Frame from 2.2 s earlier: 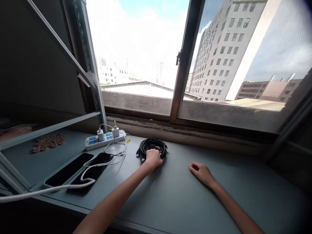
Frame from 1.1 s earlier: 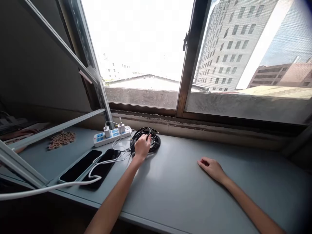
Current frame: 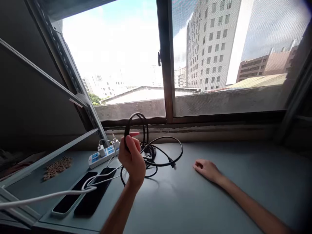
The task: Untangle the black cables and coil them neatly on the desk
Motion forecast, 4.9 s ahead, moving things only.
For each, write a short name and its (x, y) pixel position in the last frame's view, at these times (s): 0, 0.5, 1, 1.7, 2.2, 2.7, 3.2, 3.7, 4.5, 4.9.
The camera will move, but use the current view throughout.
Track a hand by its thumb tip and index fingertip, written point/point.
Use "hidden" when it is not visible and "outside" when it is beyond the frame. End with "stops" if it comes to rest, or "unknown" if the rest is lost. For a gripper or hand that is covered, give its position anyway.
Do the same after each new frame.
black HDMI cable: (136, 140) (185, 183) (188, 193) (188, 193) (188, 193) (188, 193) (188, 193) (188, 193) (188, 194) (183, 181)
black HDMI cable: (161, 154) (140, 162) (140, 162) (140, 162) (140, 162) (141, 150) (143, 153) (142, 154) (139, 154) (139, 154)
left hand: (127, 138)/(138, 139) (204, 204)/(198, 209) outside/(205, 231) (139, 191)/(136, 171) (157, 169)/(151, 152) (148, 162)/(152, 164) (150, 161)/(149, 149) (153, 158)/(155, 150) (194, 231)/(184, 215) (192, 198)/(188, 202)
right hand: (195, 165)/(199, 170) (192, 162)/(197, 166) (193, 160)/(196, 166) (194, 164)/(197, 170) (194, 164)/(197, 170) (195, 163)/(198, 169) (195, 163)/(198, 169) (194, 163)/(198, 167) stops

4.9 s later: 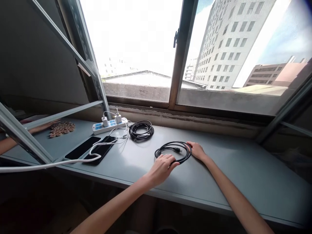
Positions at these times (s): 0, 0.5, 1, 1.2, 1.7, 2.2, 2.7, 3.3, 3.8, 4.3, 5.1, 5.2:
black HDMI cable: (173, 153) (166, 115) (158, 108) (159, 107) (155, 118) (151, 110) (158, 107) (164, 102) (165, 107) (161, 102) (166, 100) (164, 101)
left hand: (178, 163)/(174, 166) (172, 96)/(176, 96) (169, 97)/(170, 100) (164, 93)/(168, 95) (160, 93)/(164, 102) (157, 94)/(164, 94) (148, 87)/(156, 86) (137, 83)/(146, 91) (143, 85)/(147, 101) (130, 85)/(141, 84) (147, 90)/(150, 101) (151, 91)/(153, 103)
right hand: (184, 145)/(186, 147) (186, 137)/(186, 143) (166, 90)/(167, 105) (167, 91)/(165, 103) (151, 101)/(153, 109) (158, 92)/(151, 98) (186, 87)/(182, 92) (210, 90)/(202, 95) (196, 90)/(195, 80) (198, 88)/(194, 82) (178, 91)/(179, 87) (173, 91)/(173, 87)

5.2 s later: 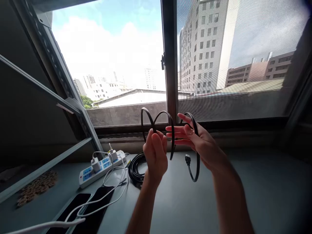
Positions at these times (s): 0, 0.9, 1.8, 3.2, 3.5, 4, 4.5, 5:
black HDMI cable: (171, 133) (179, 139) (174, 145) (198, 137) (194, 131) (176, 127) (169, 130) (175, 138)
left hand: (156, 134)/(159, 146) (189, 147)/(186, 161) (157, 129)/(150, 144) (187, 144)/(190, 156) (189, 144)/(200, 157) (157, 124)/(158, 133) (152, 125)/(153, 131) (162, 130)/(155, 140)
right hand: (183, 123)/(178, 115) (180, 131)/(176, 128) (177, 131)/(174, 131) (198, 124)/(210, 146) (201, 128)/(204, 149) (183, 122)/(187, 113) (177, 123)/(184, 104) (182, 123)/(182, 112)

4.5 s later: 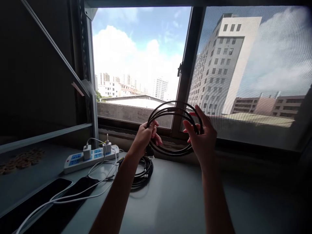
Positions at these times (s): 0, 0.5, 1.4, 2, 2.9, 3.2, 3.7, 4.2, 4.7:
black HDMI cable: (175, 129) (180, 138) (182, 152) (179, 142) (180, 153) (176, 152) (172, 151) (173, 158) (176, 148)
left hand: (158, 120)/(157, 126) (168, 126)/(158, 135) (179, 124)/(180, 125) (161, 116)/(162, 122) (176, 126)/(178, 123) (175, 126)/(175, 128) (175, 128)/(167, 142) (173, 127)/(151, 144) (158, 117)/(161, 135)
right hand: (185, 122)/(196, 106) (190, 123)/(192, 114) (180, 127)/(183, 126) (192, 123)/(191, 113) (185, 124)/(186, 123) (180, 128)/(184, 125) (176, 139)/(186, 146) (172, 136)/(181, 156) (203, 124)/(193, 116)

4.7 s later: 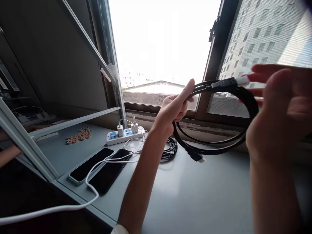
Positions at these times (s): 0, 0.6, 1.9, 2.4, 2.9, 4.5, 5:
black HDMI cable: (214, 117) (217, 118) (207, 138) (201, 155) stops
black HDMI cable: (166, 147) (166, 147) (166, 147) (166, 147) (166, 147) (161, 144) (162, 140)
left hand: (193, 83)/(195, 105) (206, 85)/(198, 109) (193, 130)/(190, 133) (192, 146)/(188, 143) (216, 172)/(210, 164) (178, 141)/(173, 139) (174, 129)/(170, 132)
right hand: (274, 73)/(249, 70) (216, 99)/(217, 84) (217, 135)/(215, 130) (209, 153)/(212, 155) unknown

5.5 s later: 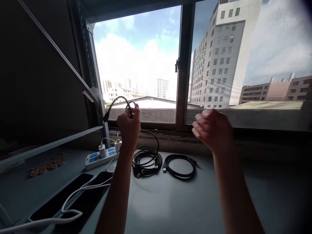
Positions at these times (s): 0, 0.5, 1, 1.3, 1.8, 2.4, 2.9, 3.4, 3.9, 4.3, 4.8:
black HDMI cable: (134, 127) (134, 121) (159, 124) (168, 124) (171, 138) (160, 136) (149, 125) (150, 123) (161, 124) (169, 124) (172, 129)
left hand: (139, 105)/(140, 117) (137, 101)/(140, 119) (124, 97)/(136, 117) (151, 103)/(155, 124) (181, 121)/(173, 134) (169, 115)/(166, 117) (150, 101)/(154, 105) (140, 99)/(145, 104) (161, 105)/(168, 115) (158, 112)/(161, 120) (161, 108)/(164, 123)

